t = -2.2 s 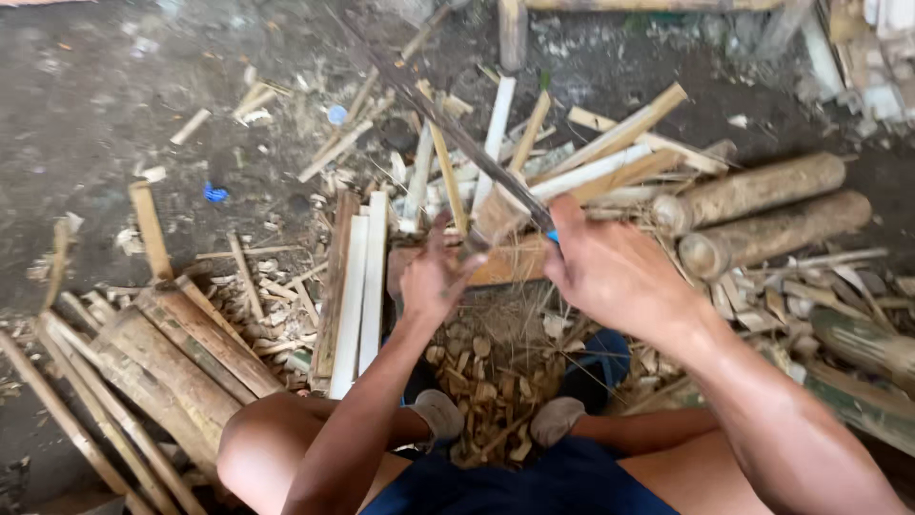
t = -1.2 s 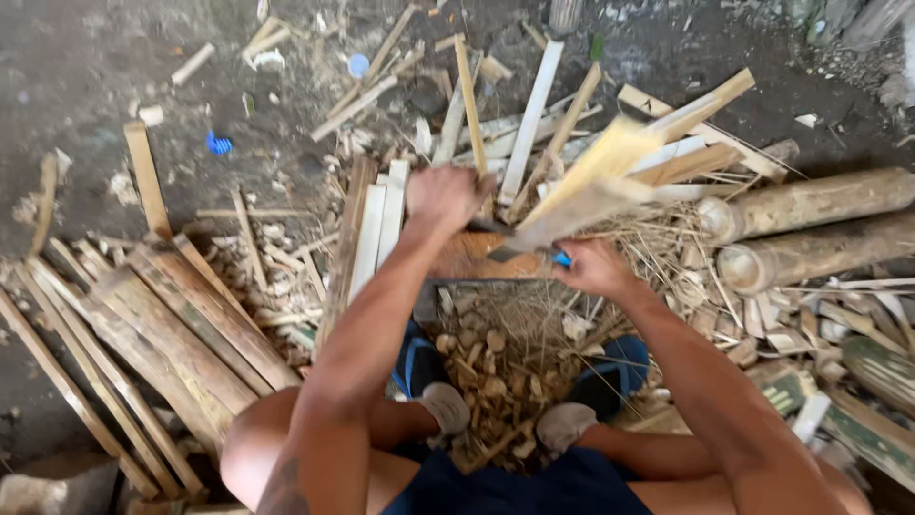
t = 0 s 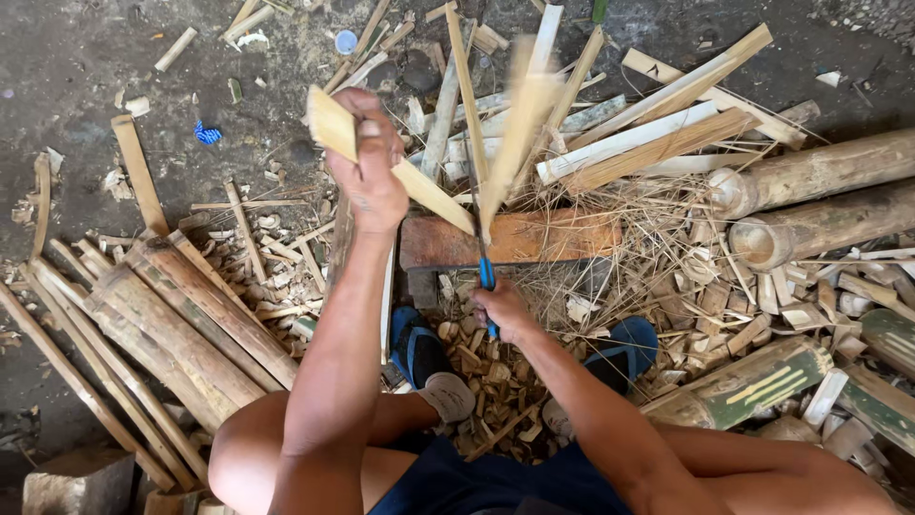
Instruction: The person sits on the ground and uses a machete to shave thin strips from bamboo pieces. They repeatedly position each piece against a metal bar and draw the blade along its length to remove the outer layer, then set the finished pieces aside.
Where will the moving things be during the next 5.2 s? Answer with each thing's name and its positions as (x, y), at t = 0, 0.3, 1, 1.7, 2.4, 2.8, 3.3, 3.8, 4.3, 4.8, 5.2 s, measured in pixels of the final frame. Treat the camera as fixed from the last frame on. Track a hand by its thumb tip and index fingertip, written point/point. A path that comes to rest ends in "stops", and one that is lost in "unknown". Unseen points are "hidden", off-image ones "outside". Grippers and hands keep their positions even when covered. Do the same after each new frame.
machete with blue handle: (479, 229) (481, 237) (477, 216) (494, 253) (496, 237) (585, 242) (470, 190) (494, 227) (501, 246) (448, 188) (477, 219)
bamboo slat with green patch: (400, 169) (456, 101) (409, 138) (454, 141) (417, 118) (448, 168) (455, 205) (462, 202) (425, 200) (450, 188) (457, 194)
left hand: (377, 126)/(379, 109) (484, 87)/(468, 41) (420, 102)/(405, 62) (471, 120)/(452, 84) (421, 70)/(398, 49) (426, 110)/(412, 105) (452, 178)/(435, 174) (452, 165)/(435, 168) (358, 159)/(347, 136) (444, 167)/(423, 145) (449, 145)/(435, 130)
right hand: (468, 296)/(473, 293) (481, 286)/(489, 273) (478, 293)/(483, 293) (493, 262)/(501, 252) (536, 285)/(538, 283) (579, 260)/(583, 244) (519, 303)/(502, 314) (513, 279)/(511, 297) (510, 282)/(510, 305) (496, 302)/(485, 306) (502, 276)/(500, 293)

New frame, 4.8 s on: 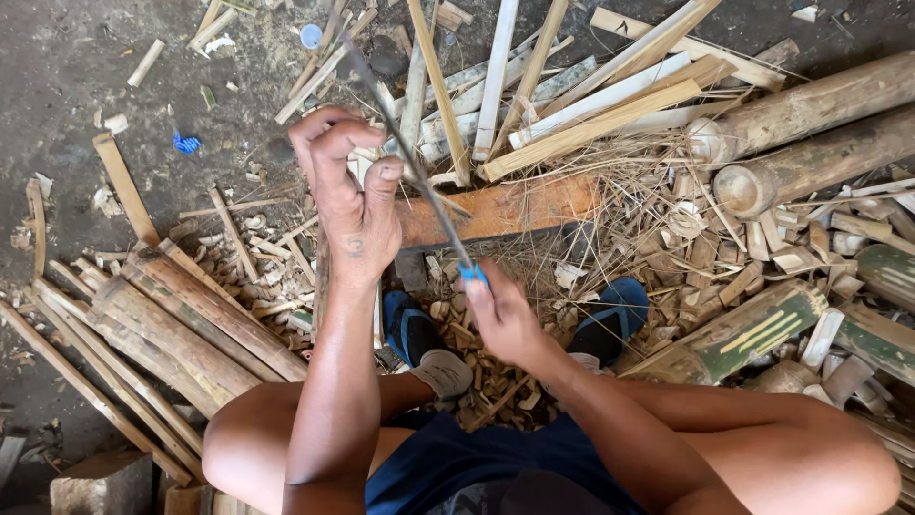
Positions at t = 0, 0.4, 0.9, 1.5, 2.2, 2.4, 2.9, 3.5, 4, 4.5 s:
machete with blue handle: (422, 179) (460, 207) (441, 188) (482, 230) (520, 224) (513, 230) (410, 187) (463, 237) (500, 229) (485, 231)
bamboo slat with green patch: (405, 179) (418, 182) (394, 172) (376, 167) (437, 122) (398, 135) (389, 185) (402, 202) (383, 181) (397, 168)
left hand: (395, 158)/(373, 137) (400, 135)/(385, 121) (350, 123)/(327, 112) (399, 170)/(388, 160) (401, 151)/(395, 129) (432, 165)/(423, 152) (304, 139)/(337, 135) (330, 181)/(366, 187) (325, 160)/(330, 124) (397, 143)/(354, 123)
right hand: (479, 288)/(472, 293) (490, 262)/(491, 280) (478, 258)/(472, 260) (506, 276)/(503, 298) (543, 263)/(542, 286) (530, 280)/(530, 299) (471, 289)/(468, 297) (491, 293)/(492, 304) (515, 277)/(516, 287) (504, 276)/(506, 301)

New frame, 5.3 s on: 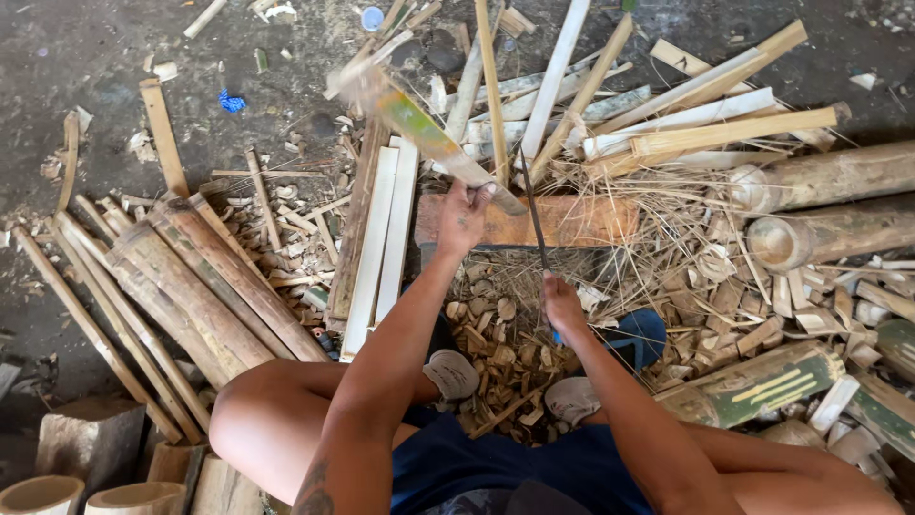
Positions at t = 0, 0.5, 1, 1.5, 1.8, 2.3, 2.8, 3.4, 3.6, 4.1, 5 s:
machete with blue handle: (536, 222) (395, 239) (349, 279) (358, 254) (369, 198) (584, 133) (681, 152) (685, 150) (693, 137) (635, 115) (539, 131)
bamboo slat with green patch: (436, 143) (297, 215) (191, 296) (237, 286) stops
brown bamboo slat: (363, 215) (363, 215) (363, 215) (348, 213) (325, 177) (448, 93) (601, 190) (613, 211) (625, 204) (615, 192) (569, 150)
left hand: (490, 178)/(481, 158) (344, 236)/(303, 232) (267, 307)/(231, 312) (354, 301)/(348, 288) (346, 254)/(346, 272) (473, 105)/(427, 50) (624, 243)/(610, 149) (629, 259)/(631, 174) (636, 255)/(632, 172) (627, 248)/(600, 169) (572, 53)/(491, 100)
right hand: (548, 272)/(545, 294) (439, 289)/(447, 306) (383, 306)/(396, 321) (397, 303)/(406, 301) (411, 279)/(421, 280) (576, 263)/(589, 233) (670, 310)/(688, 245) (678, 330)/(695, 273) (693, 315)/(715, 296) (710, 300)/(727, 281) (615, 216)/(621, 204)

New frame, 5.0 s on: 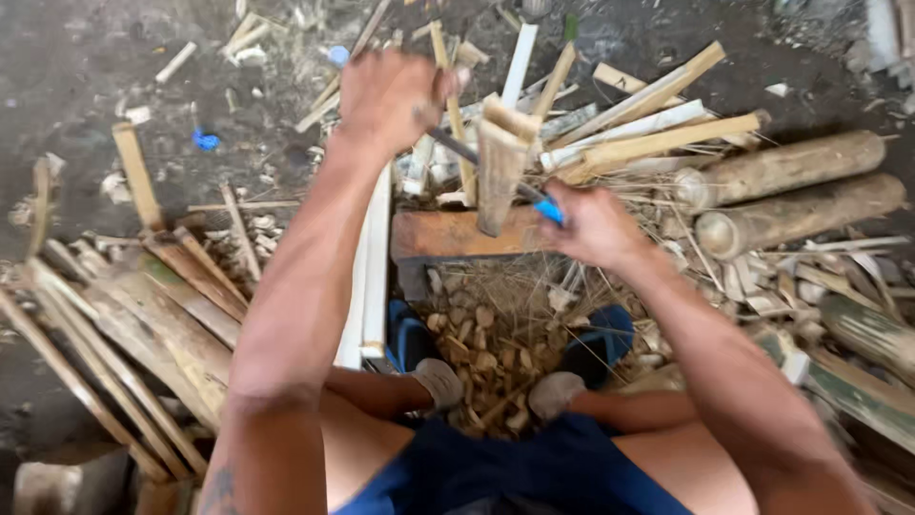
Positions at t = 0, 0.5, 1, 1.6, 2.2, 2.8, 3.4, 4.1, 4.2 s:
machete with blue handle: (469, 154) (468, 176) (484, 166) (480, 232) (470, 228) (493, 253) (497, 124) (497, 255) (502, 273)
brown bamboo slat: (499, 172) (519, 146) (596, 72) (420, 110) (381, 146) (455, 108) (415, 136) (428, 144) (427, 152)
pale inner bamboo strip: (515, 126) (542, 96) (546, 114) (550, 132) stops
left hand: (482, 89)/(425, 131) (445, 99)/(417, 126) (457, 98)/(436, 130) (445, 105)/(412, 83) (342, 84)/(336, 58) (474, 72)/(464, 59) (427, 129)/(400, 94) (439, 124)/(406, 88) (423, 124)/(394, 83)
right hand: (545, 224)/(548, 213) (548, 228)/(547, 212) (551, 251)/(548, 244) (489, 281)/(502, 267) (455, 296)/(458, 292) (490, 279)/(495, 277) (511, 232)/(519, 216) (510, 301)/(519, 290) (519, 322)/(530, 304)

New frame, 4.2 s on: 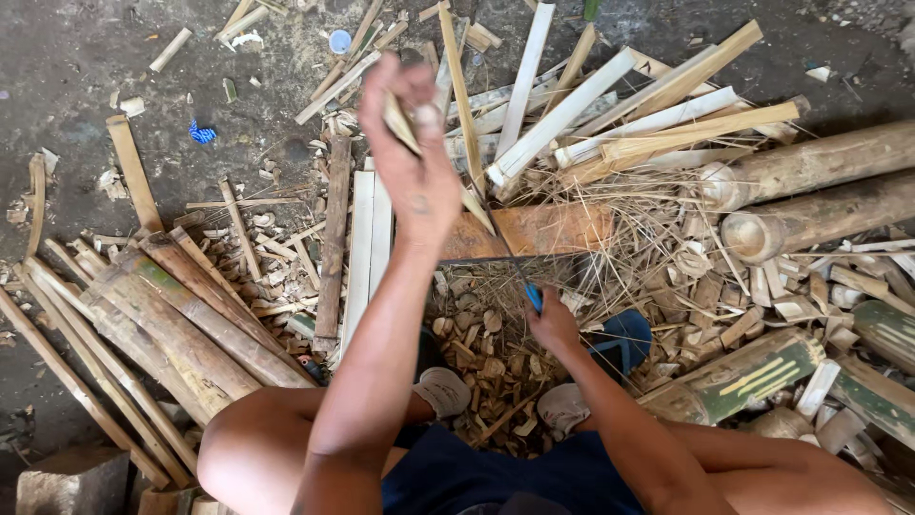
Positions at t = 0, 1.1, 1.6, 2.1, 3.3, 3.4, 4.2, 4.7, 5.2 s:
machete with blue handle: (512, 255) (519, 226) (519, 232) (512, 234) (485, 210) (503, 235) (509, 238) (622, 201) (495, 230)
brown bamboo slat: (429, 157) (455, 191) (442, 199) (421, 196) (442, 194) (450, 190) (413, 170) (343, 130) (383, 160)
left hand: (425, 115)/(388, 67) (444, 152)/(435, 148) (399, 146)/(390, 140) (367, 149)/(359, 141) (452, 174)/(423, 153) (452, 170)/(422, 149) (392, 128)/(324, 107) (389, 170)/(330, 156) (430, 177)/(418, 164)
right hand: (528, 307)/(541, 289) (536, 275)/(536, 289) (524, 263)/(522, 277) (513, 270)/(512, 278) (517, 281)/(514, 304) (522, 279)/(520, 288) (512, 274)/(511, 294) (606, 267)/(591, 287) (516, 280)/(516, 301)

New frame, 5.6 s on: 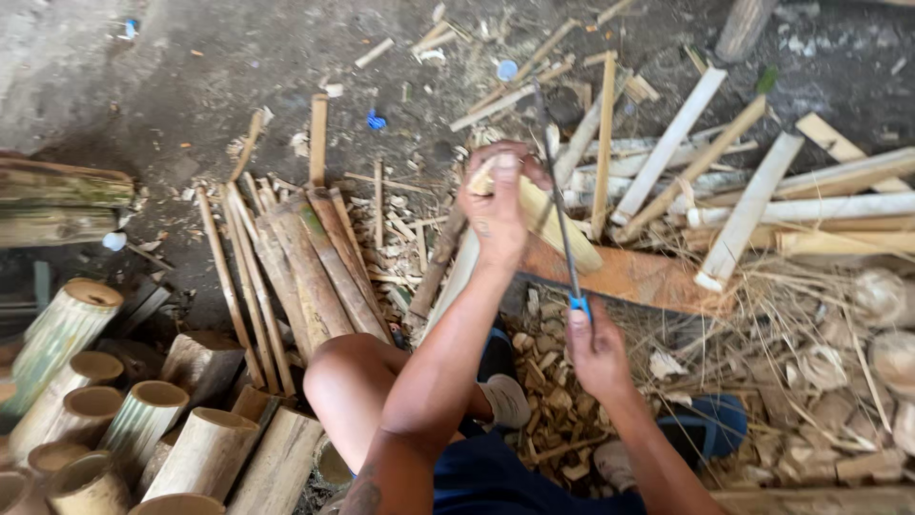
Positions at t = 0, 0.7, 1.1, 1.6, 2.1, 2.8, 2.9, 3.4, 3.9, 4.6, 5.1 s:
machete with blue handle: (560, 215) (600, 275) (588, 211) (596, 227) (612, 274) (445, 279) (429, 281) (440, 278) (481, 257) (673, 193) (863, 228)
brown bamboo slat: (536, 207) (554, 231) (570, 182) (576, 175) (535, 160) (342, 261) (315, 272) (314, 288) stops
white-faced bamboo slat: (462, 267) (462, 267) (462, 267) (462, 267) (462, 267) (462, 267) (462, 267) (462, 267) (471, 243) (558, 157) (741, 259)
left hand: (506, 152)/(520, 146) (504, 196)/(524, 194) (586, 178)/(548, 139) (583, 134)/(544, 117) (571, 193)/(546, 154) (380, 289)/(356, 294) (352, 307)/(328, 309) (429, 301)/(422, 291) (448, 305)/(441, 297) (574, 185)/(548, 135) (743, 304)/(749, 227)
right hand: (576, 314)/(568, 317) (607, 337)/(593, 359) (606, 322)/(593, 338) (605, 299)/(594, 317) (616, 315)/(612, 343) (474, 314)/(481, 332) (464, 317)/(474, 335) (460, 320)/(474, 329) (499, 315)/(509, 323) (651, 317)/(666, 289) (822, 388)/(850, 324)

